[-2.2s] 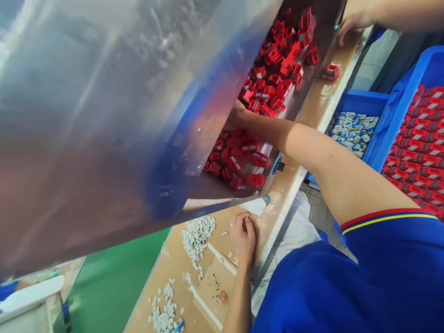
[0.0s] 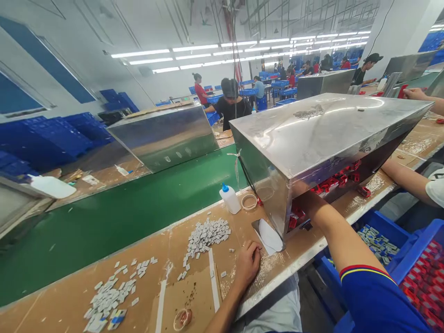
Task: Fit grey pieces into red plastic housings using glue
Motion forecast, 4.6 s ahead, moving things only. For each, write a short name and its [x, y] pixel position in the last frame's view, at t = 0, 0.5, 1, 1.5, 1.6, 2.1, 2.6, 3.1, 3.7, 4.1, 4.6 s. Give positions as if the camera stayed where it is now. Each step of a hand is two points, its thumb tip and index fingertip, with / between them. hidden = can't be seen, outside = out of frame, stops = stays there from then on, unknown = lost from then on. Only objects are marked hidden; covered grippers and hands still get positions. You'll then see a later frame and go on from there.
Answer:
red plastic housing: hidden hidden [354, 256] outside outside outside outside outside outside outside outside
thin glue applicator stick: hidden hidden [188, 324] [188, 324] [188, 324] [188, 324] [185, 321] [190, 316] outside outside [189, 319]
left hand: [256, 248]/[262, 250] [258, 248]/[264, 249] [252, 292]/[261, 289] outside outside outside outside outside outside outside outside

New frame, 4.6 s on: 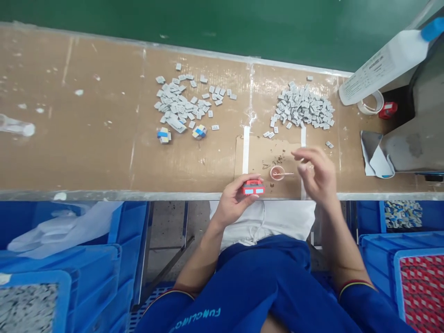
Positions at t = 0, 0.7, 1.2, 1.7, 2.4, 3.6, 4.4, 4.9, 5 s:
red plastic housing: [253, 188] [241, 202] [262, 223] [268, 225] [264, 224] [256, 235] [253, 241] [249, 238] [248, 234]
small grey plastic piece: hidden hidden [274, 221] [278, 222] [272, 221] [263, 230] [265, 236] [259, 233] [258, 230]
left hand: [260, 196]/[260, 178] [245, 214]/[244, 185] [270, 236]/[268, 205] [276, 245]/[273, 210] [272, 239]/[268, 210] [264, 250]/[256, 221] [262, 255]/[262, 227] [254, 243]/[260, 228] [255, 244]/[258, 225]
right hand: [291, 162]/[286, 154] [278, 125]/[274, 127] [274, 224]/[272, 225] [280, 224]/[277, 232] [278, 225]/[270, 223] [270, 231]/[259, 238] [267, 244]/[260, 246] [261, 240]/[255, 244] [261, 240]/[254, 243]

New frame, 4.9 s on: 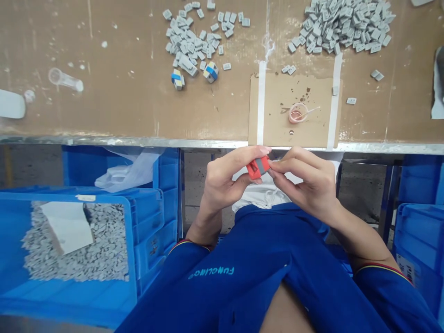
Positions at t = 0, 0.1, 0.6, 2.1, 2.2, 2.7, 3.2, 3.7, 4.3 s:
red plastic housing: [259, 166] [258, 163] [258, 163] [248, 172] [251, 168] [270, 159] [285, 159] [285, 155] [285, 152]
small grey plastic piece: [271, 163] [269, 160] hidden hidden hidden [272, 148] hidden hidden [276, 159]
left hand: [265, 176]/[271, 153] [265, 176]/[268, 149] [265, 179]/[270, 153] [253, 186]/[259, 160] [251, 186]/[259, 158] [263, 173]/[270, 145] [271, 167]/[282, 162] [272, 165]/[283, 163] [275, 166]/[281, 160]
right hand: [272, 170]/[266, 173] [272, 170]/[264, 171] [270, 169]/[266, 174] [261, 180]/[258, 187] [264, 179]/[256, 184] [267, 174]/[276, 148] [277, 172]/[282, 136] [280, 167]/[274, 140] [283, 163]/[280, 126]

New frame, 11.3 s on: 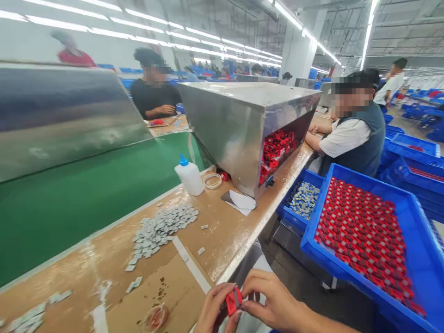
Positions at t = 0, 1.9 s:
right hand: [239, 311]/[238, 307] [242, 301]/[247, 304]

